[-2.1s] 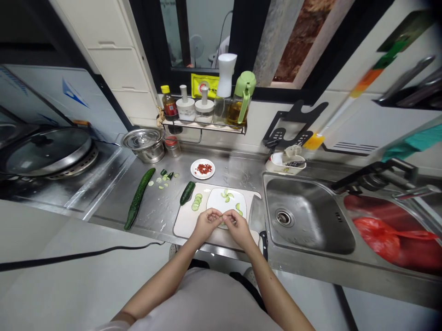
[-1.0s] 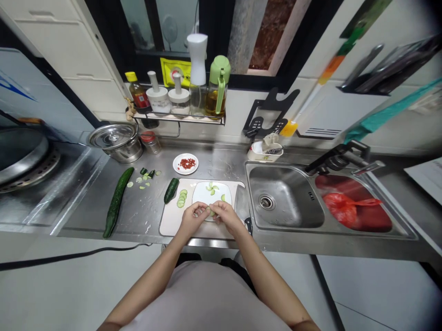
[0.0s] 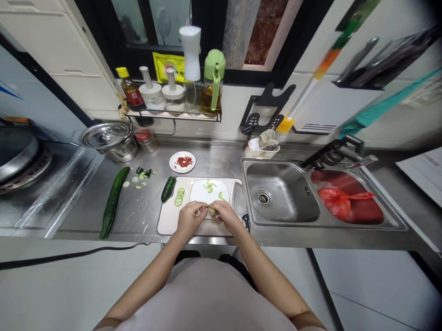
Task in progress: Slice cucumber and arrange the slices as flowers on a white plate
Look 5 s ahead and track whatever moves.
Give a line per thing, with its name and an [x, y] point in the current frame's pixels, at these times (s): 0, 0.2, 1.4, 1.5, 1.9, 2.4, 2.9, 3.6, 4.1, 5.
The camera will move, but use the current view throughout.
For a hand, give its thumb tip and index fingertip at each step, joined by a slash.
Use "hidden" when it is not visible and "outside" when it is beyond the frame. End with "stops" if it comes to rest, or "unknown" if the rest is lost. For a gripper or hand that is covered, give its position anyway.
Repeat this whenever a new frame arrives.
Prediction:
thin cucumber slice: [211, 211] [211, 214] [216, 204] [217, 201] [221, 197] [221, 197] stops
left hand: [207, 210]/[209, 208] [208, 209]/[209, 208] [217, 203]/[213, 200] [219, 202]/[214, 198] [219, 199]/[217, 197] [218, 199]/[219, 198] [218, 200]/[219, 199] [220, 199]/[221, 199] stops
right hand: [210, 206]/[211, 210] [211, 208]/[212, 213] [218, 202]/[221, 205] [221, 199]/[223, 201] [225, 196]/[225, 197] [226, 196]/[225, 196] [226, 196]/[224, 196] [229, 196]/[225, 194] [229, 196]/[227, 194] [234, 196]/[231, 196]

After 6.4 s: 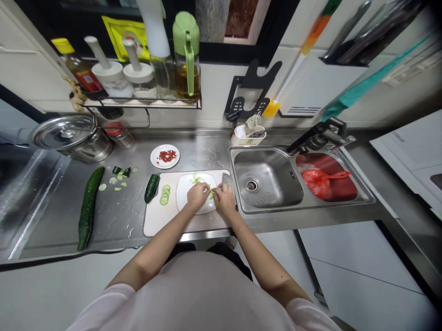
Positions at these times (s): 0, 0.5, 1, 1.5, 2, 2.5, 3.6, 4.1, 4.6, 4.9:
thin cucumber slice: [164, 200] [164, 200] [164, 200] [164, 200] [164, 200] [164, 200] [185, 193] [186, 195] [189, 194] [192, 198]
left hand: [209, 190]/[209, 190] [208, 190]/[208, 190] [207, 190]/[208, 189] [178, 191]/[177, 189] [160, 206]/[159, 204] [163, 202]/[158, 202] [187, 192]/[181, 187] [189, 195]/[185, 187] [191, 197]/[188, 187] [194, 200]/[192, 192]
right hand: [215, 193]/[212, 192] [214, 194]/[211, 191] [221, 191]/[217, 189] [226, 192]/[221, 188] [225, 191]/[221, 189] [225, 196]/[222, 193] [190, 191]/[188, 194] [191, 197]/[189, 199] [193, 198]/[193, 201] [197, 202]/[196, 204]

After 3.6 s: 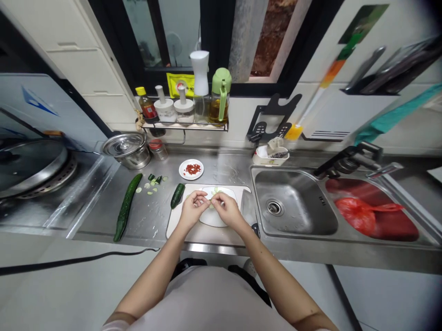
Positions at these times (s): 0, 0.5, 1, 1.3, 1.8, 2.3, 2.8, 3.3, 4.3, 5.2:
thin cucumber slice: [209, 201] [209, 204] [211, 204] [213, 209] [214, 212] [213, 215] stops
left hand: [211, 200]/[205, 196] [212, 203]/[208, 197] [213, 206]/[211, 197] [215, 211]/[213, 203] [211, 214]/[214, 209] [210, 213]/[212, 209] [212, 213]/[212, 210] [212, 214]/[214, 212] [212, 213]/[216, 212] [186, 214]/[185, 214]
right hand: [213, 200]/[211, 203] [213, 206]/[211, 208] [215, 208]/[214, 211] [217, 213]/[215, 215] [219, 216]/[216, 219] [217, 219]/[216, 219] [217, 222]/[216, 220] [217, 222]/[216, 221] [217, 222]/[216, 220] [239, 218]/[238, 221]

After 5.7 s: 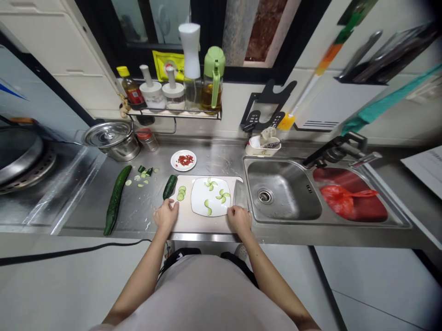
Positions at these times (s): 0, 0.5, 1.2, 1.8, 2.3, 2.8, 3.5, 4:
thin cucumber slice: [180, 197] [181, 196] [201, 194] [203, 194] [204, 188] [206, 186] [206, 198] [207, 205]
left hand: [177, 202]/[173, 202] [181, 199]/[177, 197] [199, 193]/[196, 186] [204, 187]/[203, 182] [207, 190]/[204, 179] [207, 189]/[206, 178] [206, 198]/[202, 193] [203, 205]/[204, 204]
right hand: [231, 209]/[230, 214] [233, 207]/[231, 211] [207, 193]/[205, 190] [208, 191]/[205, 192] [209, 192]/[208, 193] [209, 190]/[211, 194] [208, 196]/[212, 197] [211, 203]/[209, 204]

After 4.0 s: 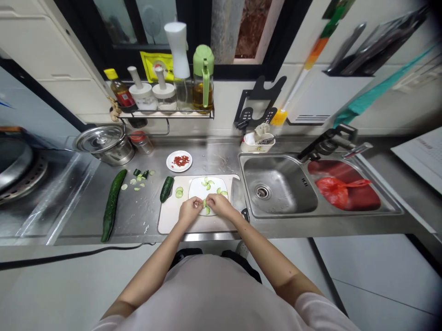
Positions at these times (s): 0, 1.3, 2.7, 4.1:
thin cucumber slice: [179, 194] [179, 194] [179, 194] [193, 194]
left hand: [201, 205]/[202, 203] [203, 203]/[203, 204] [180, 204]/[179, 201] [193, 193]/[190, 192]
right hand: [209, 202]/[207, 203] [211, 203]/[212, 203] [240, 198]/[238, 197] [207, 193]/[205, 191]

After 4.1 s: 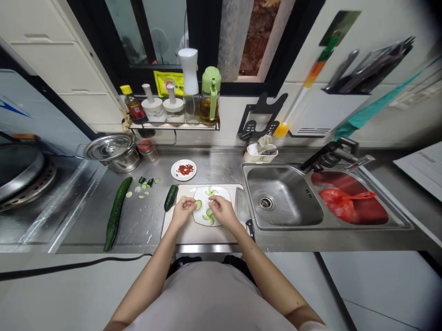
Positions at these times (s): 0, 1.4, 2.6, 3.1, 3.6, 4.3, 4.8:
left hand: [197, 203]/[194, 201] [202, 198]/[197, 190] [195, 202]/[198, 195] [195, 201]/[197, 197] [195, 201]/[198, 198] [195, 201]/[199, 197] [181, 200]/[181, 196]
right hand: [212, 203]/[209, 201] [203, 200]/[203, 204] [202, 203]/[201, 205] [204, 205]/[203, 205] [202, 207]/[202, 206] [202, 206]/[202, 205] [211, 199]/[209, 199]

